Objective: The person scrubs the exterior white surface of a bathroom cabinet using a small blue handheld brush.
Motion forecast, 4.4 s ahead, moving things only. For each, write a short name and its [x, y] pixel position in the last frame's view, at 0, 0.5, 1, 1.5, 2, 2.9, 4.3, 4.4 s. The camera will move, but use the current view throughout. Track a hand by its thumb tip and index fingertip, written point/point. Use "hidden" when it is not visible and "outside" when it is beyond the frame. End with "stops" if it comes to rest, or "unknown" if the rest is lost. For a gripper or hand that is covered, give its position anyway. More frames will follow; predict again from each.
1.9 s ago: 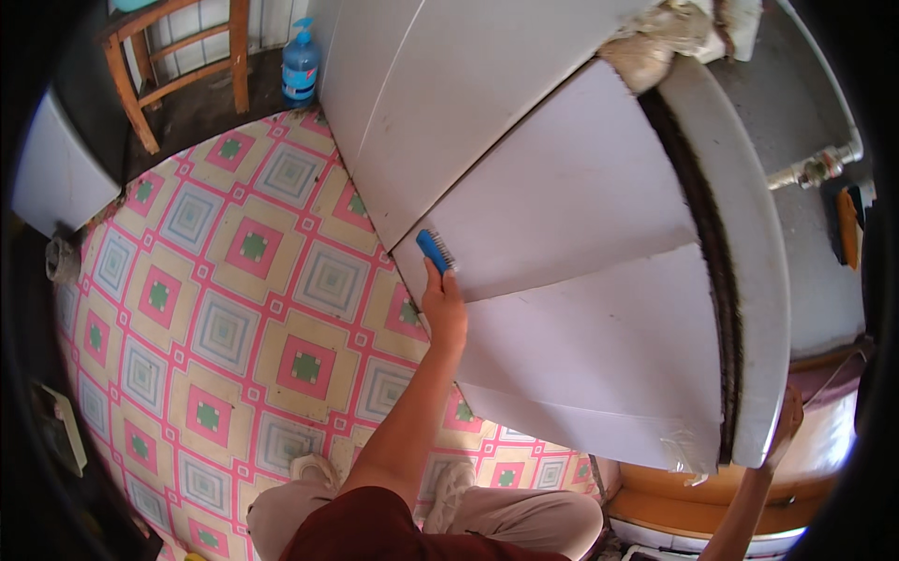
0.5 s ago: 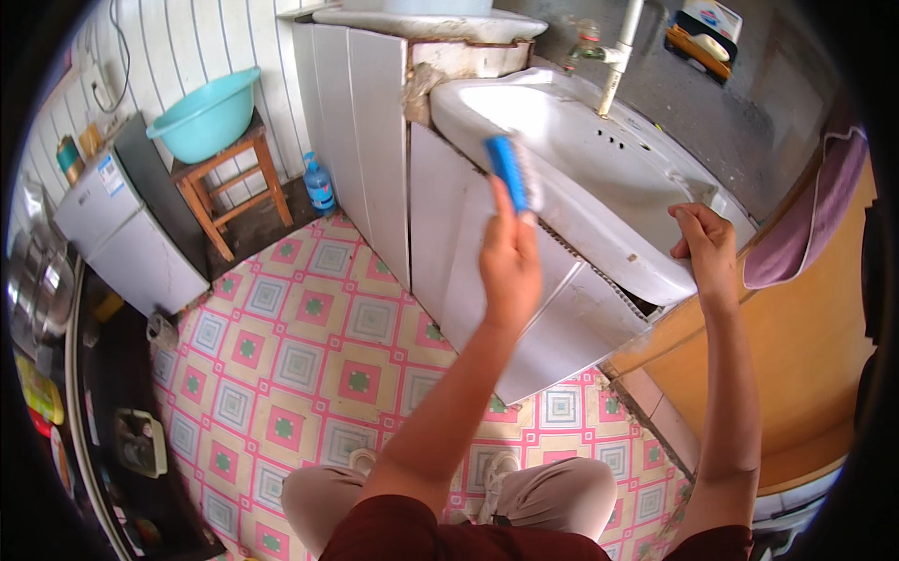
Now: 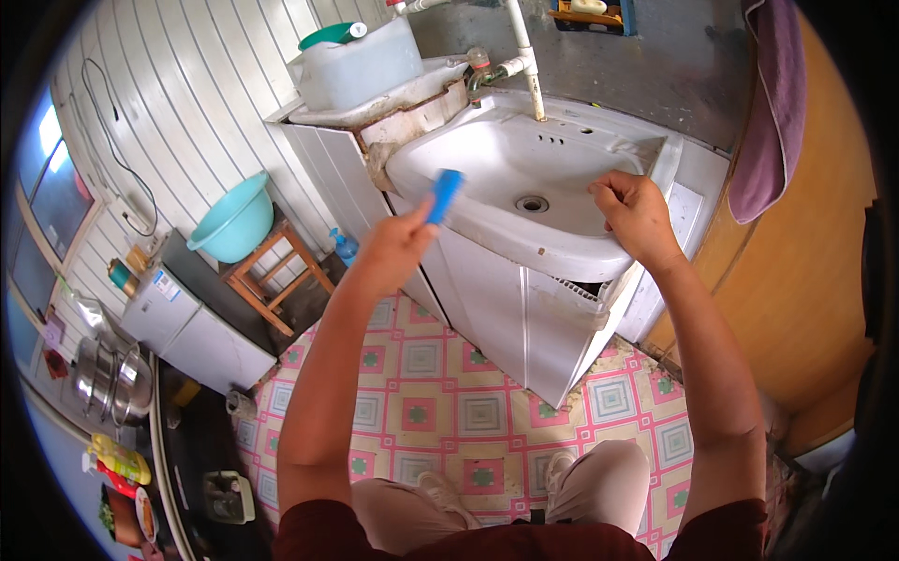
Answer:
blue scrub brush: [444, 199] [411, 172] [545, 222] [550, 247] [402, 210] [493, 272] [600, 342] [611, 335]
left hand: [435, 230]/[429, 198] [413, 197]/[407, 175] [522, 262]/[518, 216] [548, 293]/[530, 247] [428, 232]/[406, 221] [514, 298]/[480, 276] [561, 351]/[591, 361] [577, 344]/[598, 358]
right hand: [599, 192]/[596, 198] [593, 194]/[588, 195] [599, 187]/[595, 192] [603, 189]/[598, 191] [597, 190]/[592, 191] [602, 188]/[597, 192] [631, 347]/[587, 355] [634, 347]/[602, 353]

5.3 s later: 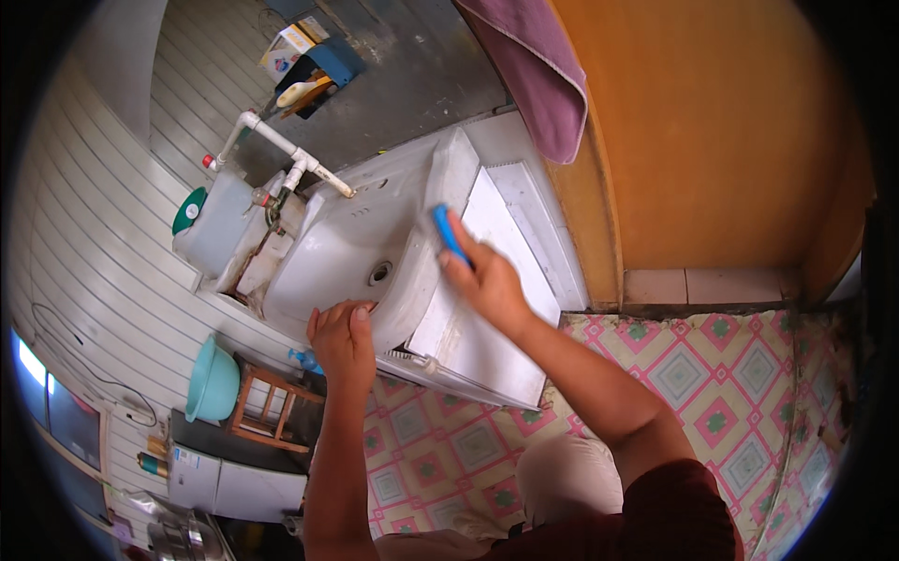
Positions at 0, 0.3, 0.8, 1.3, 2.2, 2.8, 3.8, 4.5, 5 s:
blue scrub brush: [449, 236] [480, 144] [486, 157] [452, 232] [476, 203] [420, 293] [444, 118] [404, 262] [333, 321]
left hand: [360, 311]/[369, 308] [358, 308]/[369, 307] [356, 311]/[368, 307] [350, 314]/[360, 314] [353, 311]/[366, 311] [351, 312]/[367, 310] [365, 308]/[376, 311] [325, 320]/[338, 310] [335, 432]/[344, 430]
right hand: [444, 264]/[448, 218] [472, 161]/[484, 135] [480, 175]/[492, 146] [447, 259]/[456, 212] [470, 225]/[480, 192] [425, 332]/[422, 277] [448, 138]/[439, 119] [429, 269]/[411, 241] [354, 333]/[337, 308]

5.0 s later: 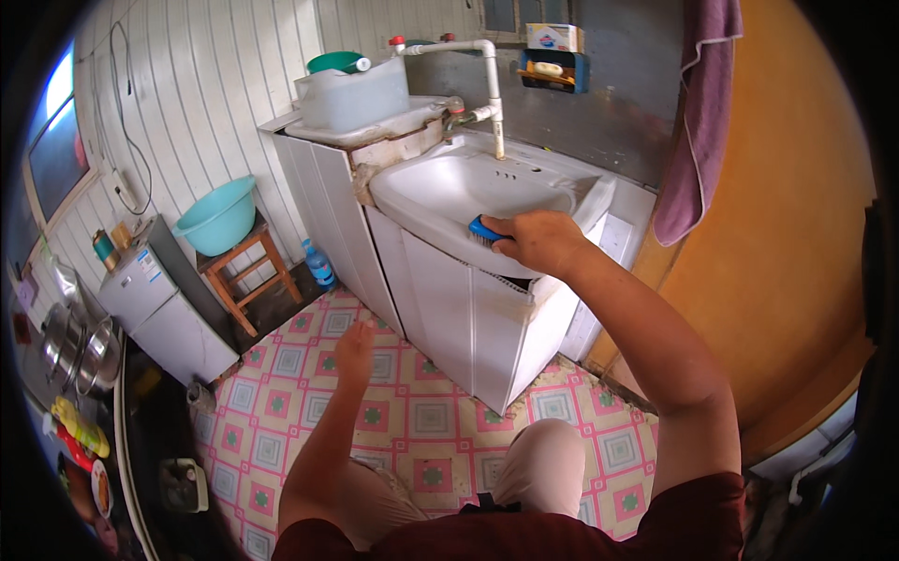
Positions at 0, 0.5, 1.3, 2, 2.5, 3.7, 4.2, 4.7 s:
blue scrub brush: [487, 231] [427, 207] [553, 222] [531, 235] [440, 249] [548, 265] [604, 214] [571, 239]
left hand: [368, 326]/[371, 330] [376, 359]/[380, 360] [371, 358]/[374, 361] [369, 365]/[375, 370] [381, 379]/[386, 384] [422, 315]/[425, 294] [512, 266]/[514, 241] [507, 262]/[507, 240]
right hand: [503, 250]/[494, 225] [440, 222]/[434, 204] [556, 239]/[553, 215] [542, 257]/[546, 231] [473, 264]/[447, 240] [537, 285]/[564, 261] [597, 222]/[604, 218] [562, 259]/[580, 244]

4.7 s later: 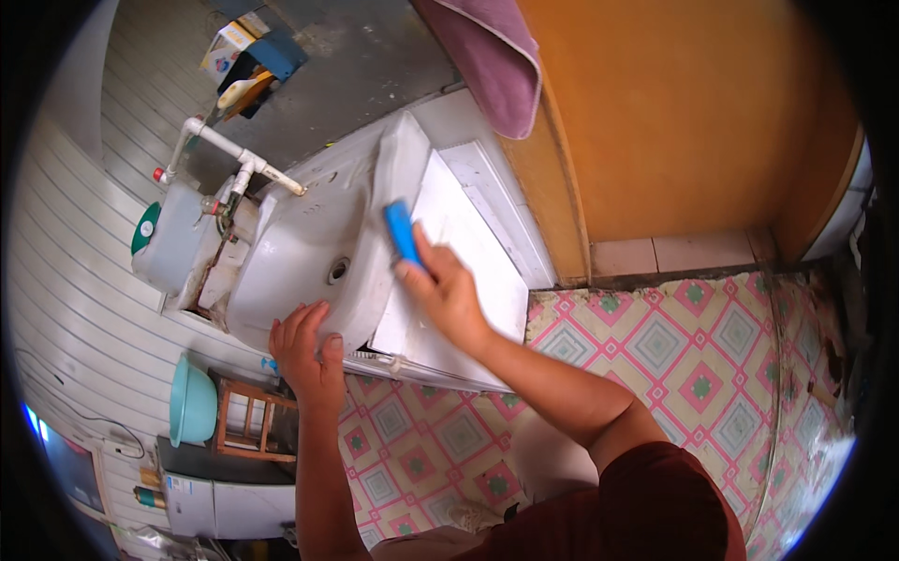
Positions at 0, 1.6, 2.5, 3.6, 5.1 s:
blue scrub brush: [402, 234] [510, 257] [511, 315] [458, 330] [527, 327]
left hand: [341, 333]/[329, 305] [329, 332]/[323, 309] [328, 333]/[322, 310] [344, 318]/[334, 294] [243, 369]/[239, 343]
right hand: [408, 267]/[420, 227] [499, 266]/[510, 259] [502, 321]/[503, 330] [452, 356]/[468, 326] [522, 331]/[518, 337]

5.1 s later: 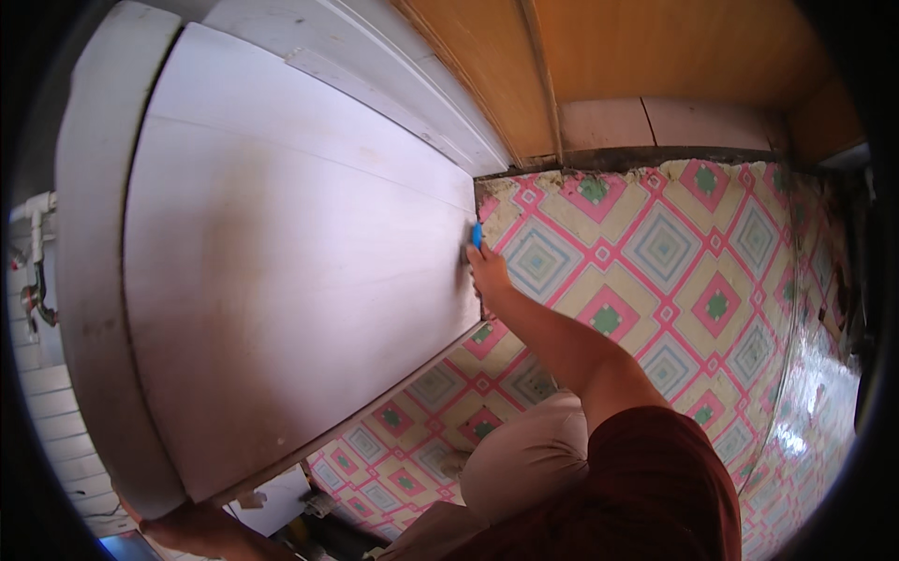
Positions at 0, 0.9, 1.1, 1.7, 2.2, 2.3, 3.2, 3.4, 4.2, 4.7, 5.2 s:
blue scrub brush: [476, 237] [481, 234] [460, 183] [399, 222] [484, 294] [480, 287] [434, 256] [299, 215] [373, 156] [348, 158] [227, 312]
left hand: [135, 507]/[118, 467] [134, 528]/[116, 501] [135, 529]/[116, 494] [127, 508]/[118, 481] [129, 503]/[117, 480] [135, 496]/[120, 468] [143, 485]/[125, 438] [146, 483]/[126, 437] [142, 504]/[131, 440] [151, 482]/[135, 440] [158, 475]/[133, 438]
right hand: [470, 246]/[467, 252] [475, 244]/[474, 245] [459, 200]/[466, 191] [396, 254]/[416, 205] [478, 302]/[487, 294] [473, 296]/[481, 287] [424, 280]/[442, 245] [325, 264]/[340, 192] [371, 188]/[389, 142] [344, 195]/[364, 145] [272, 367]/[233, 286]

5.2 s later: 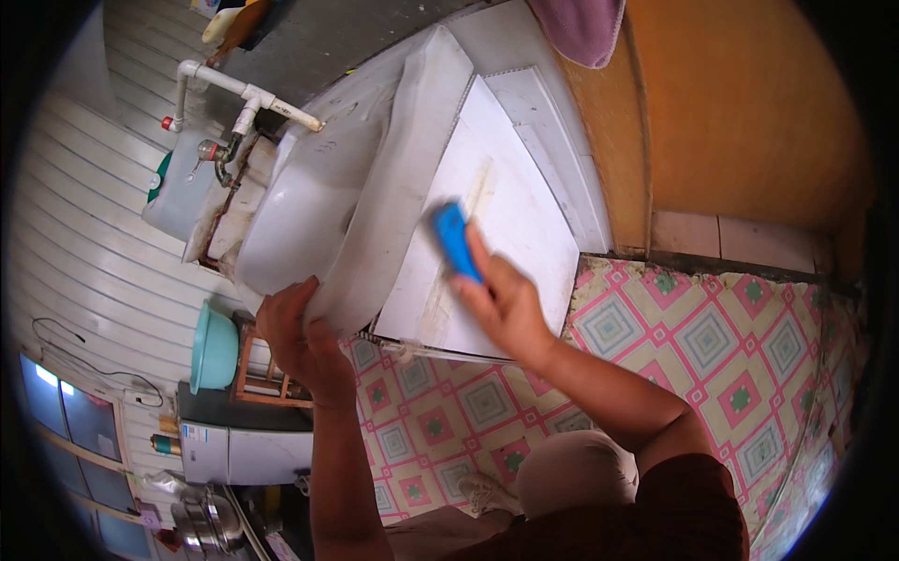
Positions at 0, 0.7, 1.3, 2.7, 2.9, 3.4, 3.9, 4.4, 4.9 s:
blue scrub brush: [454, 241] [512, 307] [499, 286] [548, 352] [542, 342] [488, 320] [463, 320] [426, 419] [422, 355]
left hand: [314, 319]/[312, 284] [316, 314]/[310, 285] [296, 319]/[300, 281] [290, 317]/[290, 285] [315, 304]/[315, 277] [352, 287]/[332, 268] [454, 452]/[452, 427] [446, 419]/[462, 415] [427, 370]/[428, 349]
right hand: [458, 287]/[472, 228] [506, 333]/[524, 293] [494, 318]/[511, 282] [542, 354]/[541, 360] [534, 344]/[534, 350] [475, 312]/[480, 323] [475, 366]/[490, 289] [465, 463]/[428, 437] [287, 307]/[270, 273]

